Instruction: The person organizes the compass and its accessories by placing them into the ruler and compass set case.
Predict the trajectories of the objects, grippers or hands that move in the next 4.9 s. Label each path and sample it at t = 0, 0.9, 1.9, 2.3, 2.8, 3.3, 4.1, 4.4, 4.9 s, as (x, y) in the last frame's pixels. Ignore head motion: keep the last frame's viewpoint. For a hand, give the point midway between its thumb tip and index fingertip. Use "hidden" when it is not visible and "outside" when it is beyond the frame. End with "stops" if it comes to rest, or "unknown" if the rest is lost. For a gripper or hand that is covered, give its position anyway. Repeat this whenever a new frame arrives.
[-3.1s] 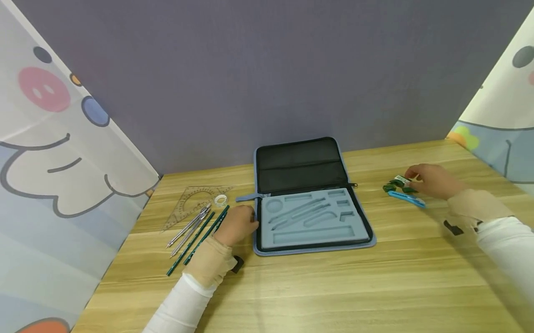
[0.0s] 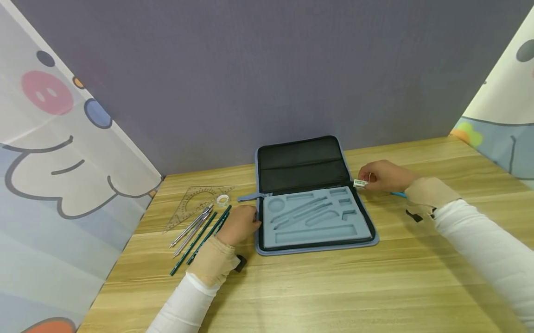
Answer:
small white eraser: (360, 183) (337, 190) stops
right hand: (367, 186) (342, 192) (338, 194) (339, 194) (340, 193) (340, 192) (340, 193) (340, 193) (346, 189)

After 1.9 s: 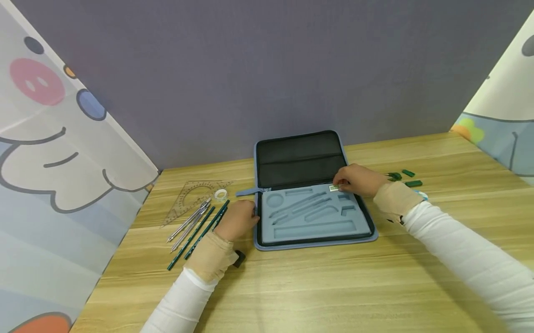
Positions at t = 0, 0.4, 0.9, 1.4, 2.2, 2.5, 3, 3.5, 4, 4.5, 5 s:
right hand: (339, 190) (339, 190) (340, 189) (340, 188) (340, 189) (340, 189) (346, 185) (377, 176) (395, 181) stops

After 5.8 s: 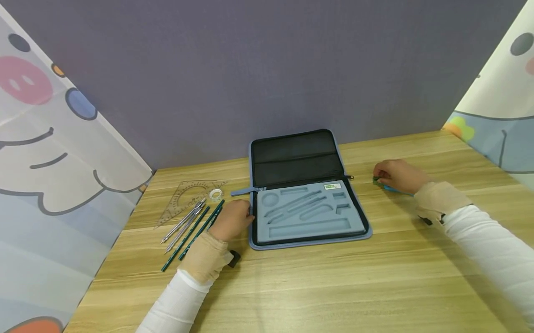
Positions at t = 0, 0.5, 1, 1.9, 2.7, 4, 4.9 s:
dark green pencil sharpener: (376, 179) (362, 181) (351, 183) (339, 192) stops
right hand: (381, 181) (366, 183) (353, 187) (342, 194) (340, 198) (339, 197) (346, 194)

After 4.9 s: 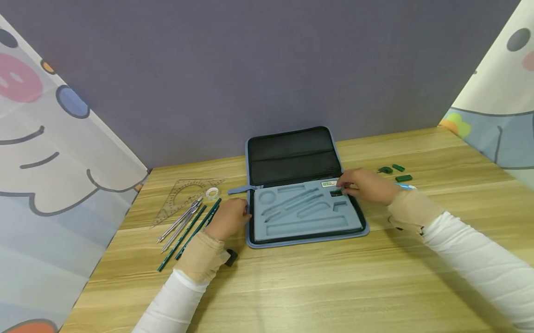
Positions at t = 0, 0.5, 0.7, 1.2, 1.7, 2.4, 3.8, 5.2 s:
blue utility knife: (406, 187) (406, 187) (406, 187) (406, 187) (393, 188) (381, 187) (353, 191) (321, 203)
right hand: (344, 192) (373, 186) (384, 186) (401, 184) (407, 190) (393, 189) (362, 194) (326, 207)

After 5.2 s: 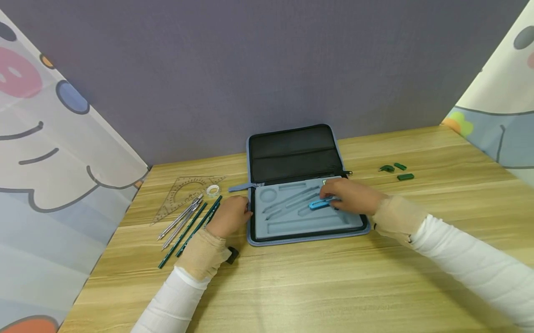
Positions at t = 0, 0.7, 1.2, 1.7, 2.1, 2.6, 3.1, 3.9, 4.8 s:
blue utility knife: (323, 203) (310, 209) (311, 210) (309, 210) (309, 210) (314, 208) stops
right hand: (328, 206) (314, 212) (313, 210) (313, 213) (314, 212) (340, 194) (371, 173) (391, 166) (386, 174)

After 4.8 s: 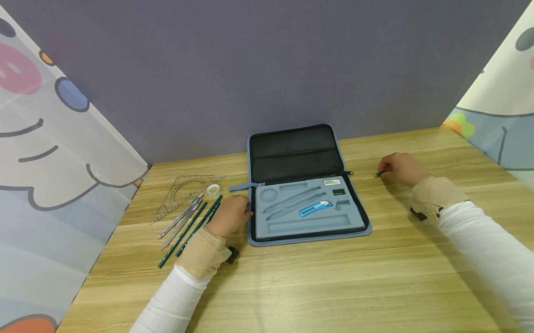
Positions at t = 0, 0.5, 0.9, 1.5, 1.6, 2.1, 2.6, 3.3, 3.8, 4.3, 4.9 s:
dark green angled compass attachment: (381, 173) (367, 177) (353, 187) (341, 200) (340, 201) stops
right hand: (387, 175) (371, 179) (358, 188) (345, 202) (345, 203) (343, 206) (342, 205) (343, 205) (345, 206) stops

